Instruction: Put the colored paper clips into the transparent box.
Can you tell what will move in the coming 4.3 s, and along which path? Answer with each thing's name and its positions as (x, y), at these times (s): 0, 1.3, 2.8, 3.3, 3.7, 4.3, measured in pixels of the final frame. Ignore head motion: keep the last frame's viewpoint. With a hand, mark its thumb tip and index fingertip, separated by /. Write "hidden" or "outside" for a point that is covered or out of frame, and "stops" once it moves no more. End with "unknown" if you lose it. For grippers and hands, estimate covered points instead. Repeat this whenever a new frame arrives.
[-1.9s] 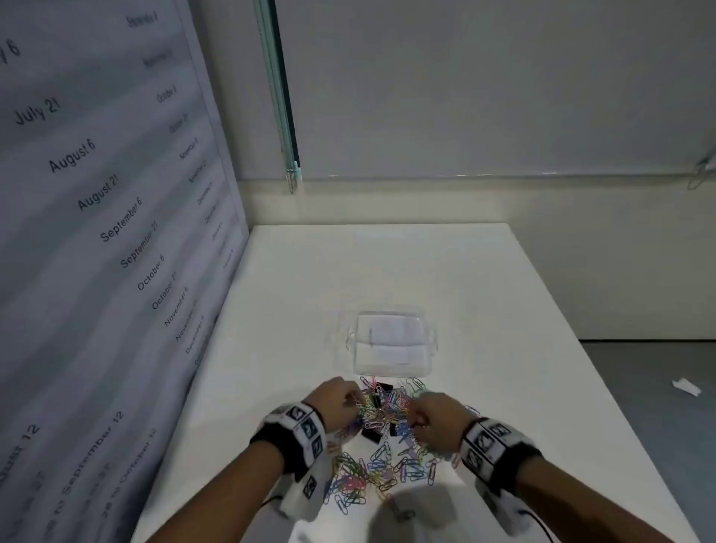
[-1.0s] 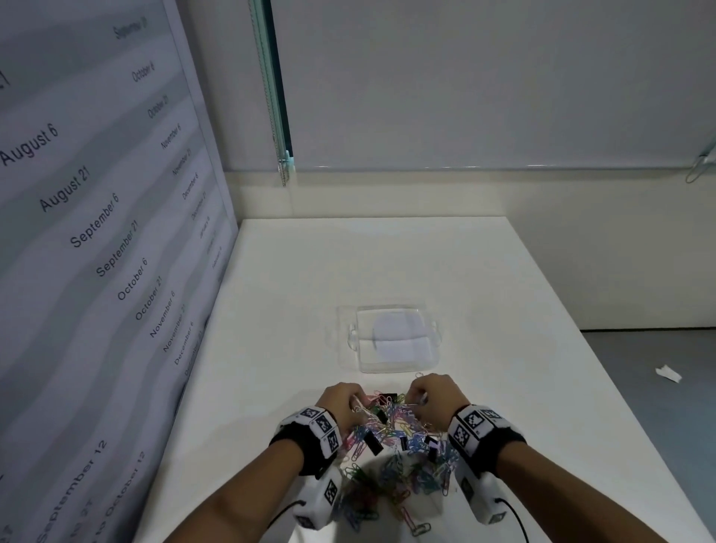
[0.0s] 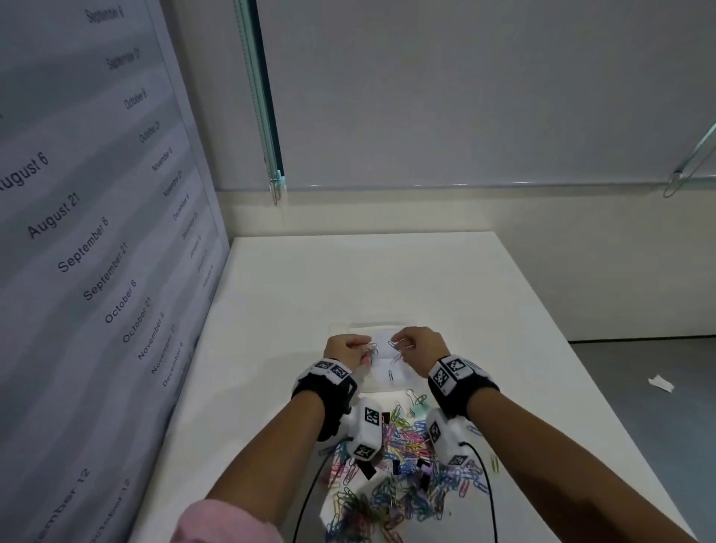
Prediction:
colored paper clips: (384, 350) (386, 370) stops
left hand: (360, 353)/(369, 348) (367, 453)/(366, 435) (368, 357)/(376, 363) (404, 475)/(401, 422) (375, 449)/(376, 439) (366, 417)/(374, 415)
right hand: (410, 347)/(394, 343) (432, 464)/(423, 455) (462, 416)/(449, 409) (411, 487)/(414, 438) (429, 462)/(426, 442) (445, 462)/(432, 458)

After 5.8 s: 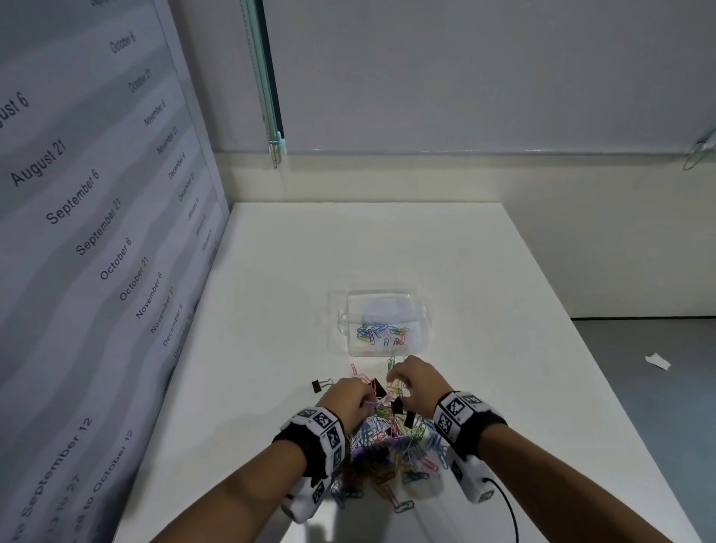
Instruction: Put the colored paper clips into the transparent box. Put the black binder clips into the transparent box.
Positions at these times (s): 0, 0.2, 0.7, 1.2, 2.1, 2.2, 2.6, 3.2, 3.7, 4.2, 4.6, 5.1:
mint green binder clip: (416, 373) (416, 373) (416, 373) (416, 373) (416, 373) (416, 373) (416, 373) (441, 366) (461, 371) stops
black binder clip: hidden hidden (412, 433) (412, 433) (436, 412) (452, 418) (477, 417) stops
black binder clip: (379, 389) (379, 389) (379, 389) (379, 389) (381, 390) (382, 390) (381, 390) (359, 379) (398, 392) (465, 412) (458, 410) (447, 408)
left hand: (373, 405)/(373, 400) (372, 400)/(370, 394) (369, 327)/(371, 333) (355, 346)/(373, 343) (376, 392)/(383, 368) (381, 394)/(383, 373) (384, 393)/(383, 387) (366, 387)/(360, 373) (388, 391)/(392, 386) (373, 324)/(382, 323) (370, 388)/(374, 371) (378, 438)/(375, 386)
right hand: (405, 398)/(390, 382) (393, 416)/(388, 390) (409, 390)/(407, 386) (415, 331)/(400, 328) (438, 395)/(435, 391) (454, 401)/(449, 398) (432, 385)/(435, 377) (436, 376)/(443, 364) (386, 397)/(392, 382) (462, 416)/(448, 403) (426, 397)/(420, 370) (398, 413)/(389, 398)

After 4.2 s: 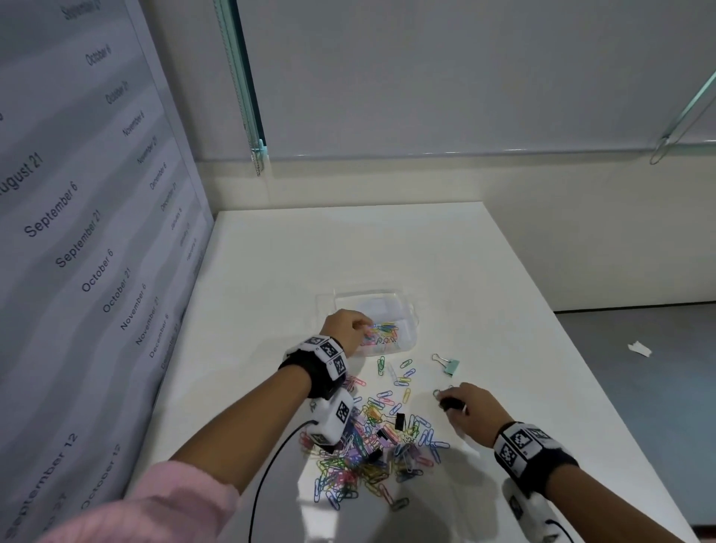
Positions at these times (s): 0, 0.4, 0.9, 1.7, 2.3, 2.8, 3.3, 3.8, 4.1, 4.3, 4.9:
transparent plastic box: (375, 321) (375, 321) (375, 321) (375, 321) (375, 321) (372, 323) (375, 341) stops
black binder clip: (452, 403) (444, 406) (433, 410) stops
black binder clip: (399, 421) (399, 421) (399, 421) (399, 421) (399, 421) (399, 421) (399, 421) (399, 421) (413, 455) (428, 440) hidden
small black binder clip: hidden hidden hidden hidden (373, 430) (373, 430) (373, 430) (373, 431) (362, 424) (362, 420) (335, 380)
left hand: (361, 325)/(370, 323) (361, 388)/(364, 371) (371, 437)/(367, 386) (380, 434)/(378, 413) (350, 346)/(361, 351) (356, 326)/(360, 328) (362, 358)/(377, 359) (381, 461)/(384, 422) (372, 438)/(369, 419) (374, 428)/(368, 420) (343, 387)/(344, 377)
right hand: (452, 410)/(439, 399) (417, 394)/(409, 367) (390, 411)/(380, 397) (397, 426)/(394, 414) (407, 342)/(396, 347) (401, 354)/(387, 343) (433, 384)/(419, 381) (408, 420)/(397, 414) (407, 452)/(404, 431) (421, 433)/(418, 418) (396, 419)/(383, 405)

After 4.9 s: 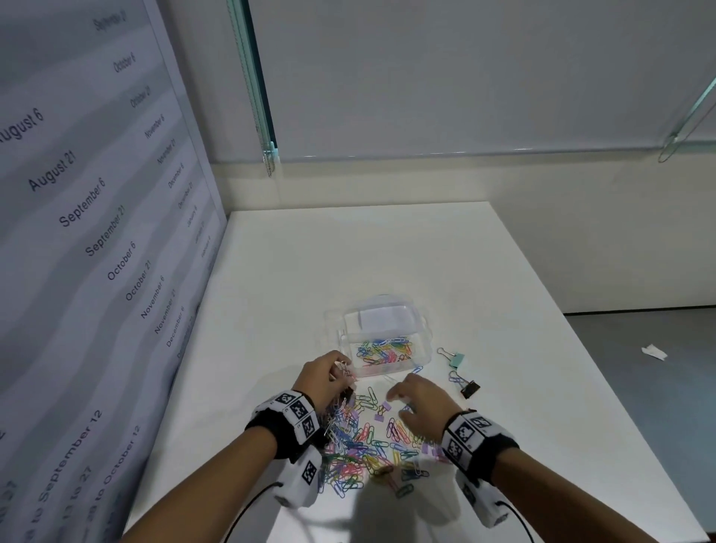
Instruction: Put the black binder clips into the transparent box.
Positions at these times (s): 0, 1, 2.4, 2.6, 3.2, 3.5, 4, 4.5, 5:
black binder clip: (432, 388) (432, 388) (432, 388) (432, 388) (421, 385) (412, 384) stops
left hand: (350, 376)/(350, 367) (380, 414)/(376, 400) (308, 373)/(309, 375) (299, 381)/(303, 381) (404, 475)/(396, 413) (391, 437)/(387, 409) (364, 394)/(375, 397) (368, 326)/(377, 325) (362, 367)/(381, 365)
right hand: (401, 408)/(389, 395) (466, 437)/(461, 428) (464, 459)/(466, 456) (483, 448)/(474, 447) (428, 419)/(406, 397) (396, 447)/(390, 409) (412, 392)/(404, 390) (413, 366)/(402, 358) (426, 457)/(422, 452)

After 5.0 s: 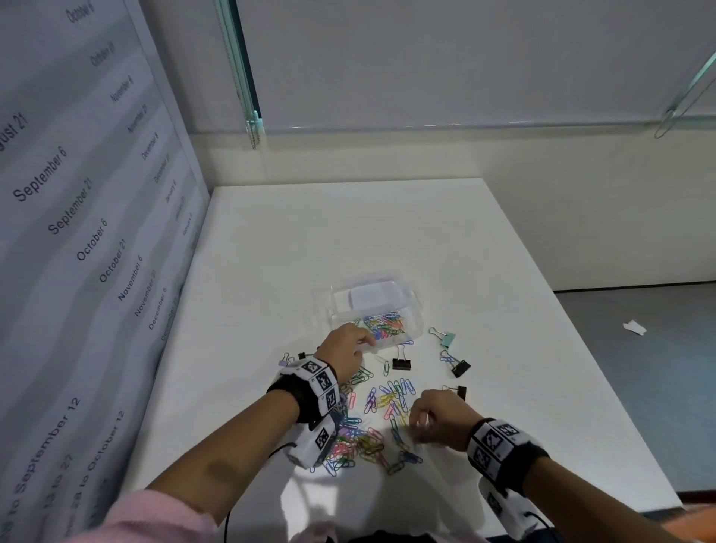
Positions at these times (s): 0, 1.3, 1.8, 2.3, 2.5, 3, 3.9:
left hand: (353, 348)/(373, 345) (408, 448)/(418, 393) (386, 416)/(391, 379) (376, 430)/(376, 393) (384, 455)/(375, 398) (380, 423)/(383, 406) (358, 346)/(364, 347)
right hand: (417, 435)/(413, 430) (469, 400)/(457, 406) (445, 420)/(432, 412) (388, 425)/(379, 387) (385, 457)/(375, 381) (396, 422)/(396, 411) (408, 333)/(401, 330)

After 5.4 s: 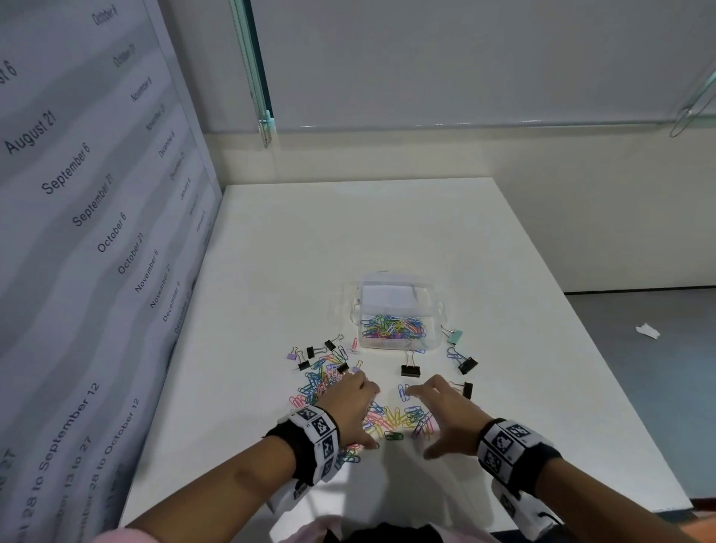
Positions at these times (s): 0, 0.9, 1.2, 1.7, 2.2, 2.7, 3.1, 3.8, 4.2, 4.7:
left hand: (378, 443)/(378, 385) (377, 382)/(375, 381) (370, 331)/(377, 329) (368, 323)/(384, 313) (373, 431)/(372, 382) (373, 395)/(375, 394) (362, 369)/(368, 375) (386, 313)/(385, 313) (371, 332)/(382, 321) (310, 340)/(330, 334)
right hand: (421, 455)/(406, 389) (419, 347)/(412, 346) (422, 320)/(412, 319) (411, 415)/(405, 388) (384, 424)/(381, 389) (407, 412)/(401, 412) (417, 356)/(408, 356) (401, 418)/(398, 394) (405, 414)/(405, 412) (416, 391)/(410, 394)

